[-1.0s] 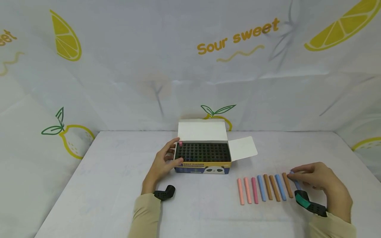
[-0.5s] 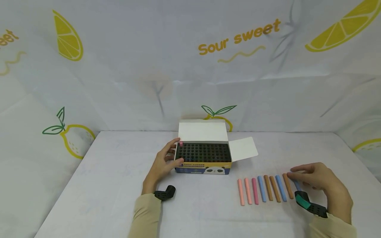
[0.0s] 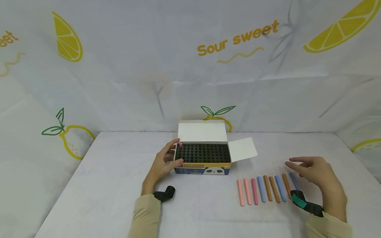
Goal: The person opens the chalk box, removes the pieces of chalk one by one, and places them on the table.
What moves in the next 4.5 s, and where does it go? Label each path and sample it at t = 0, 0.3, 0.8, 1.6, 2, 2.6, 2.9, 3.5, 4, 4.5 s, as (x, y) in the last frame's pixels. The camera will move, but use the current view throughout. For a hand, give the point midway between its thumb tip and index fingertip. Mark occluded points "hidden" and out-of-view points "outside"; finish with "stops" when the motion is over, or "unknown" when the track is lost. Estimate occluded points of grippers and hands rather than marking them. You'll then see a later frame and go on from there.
right hand: (295, 162) (294, 156) (291, 144) (252, 138) (232, 138) (203, 142) (190, 142) (183, 146) (184, 142) (182, 141)

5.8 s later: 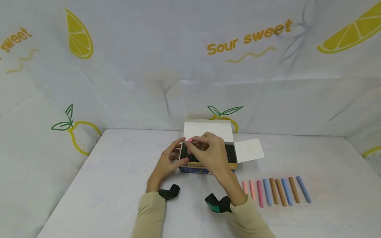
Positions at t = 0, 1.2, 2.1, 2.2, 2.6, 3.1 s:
pink chalk stick: (190, 145) (213, 157) (225, 155) (227, 154) (243, 155) (265, 153)
right hand: (192, 144) (215, 156) (227, 153) (229, 153) (247, 152) (270, 151)

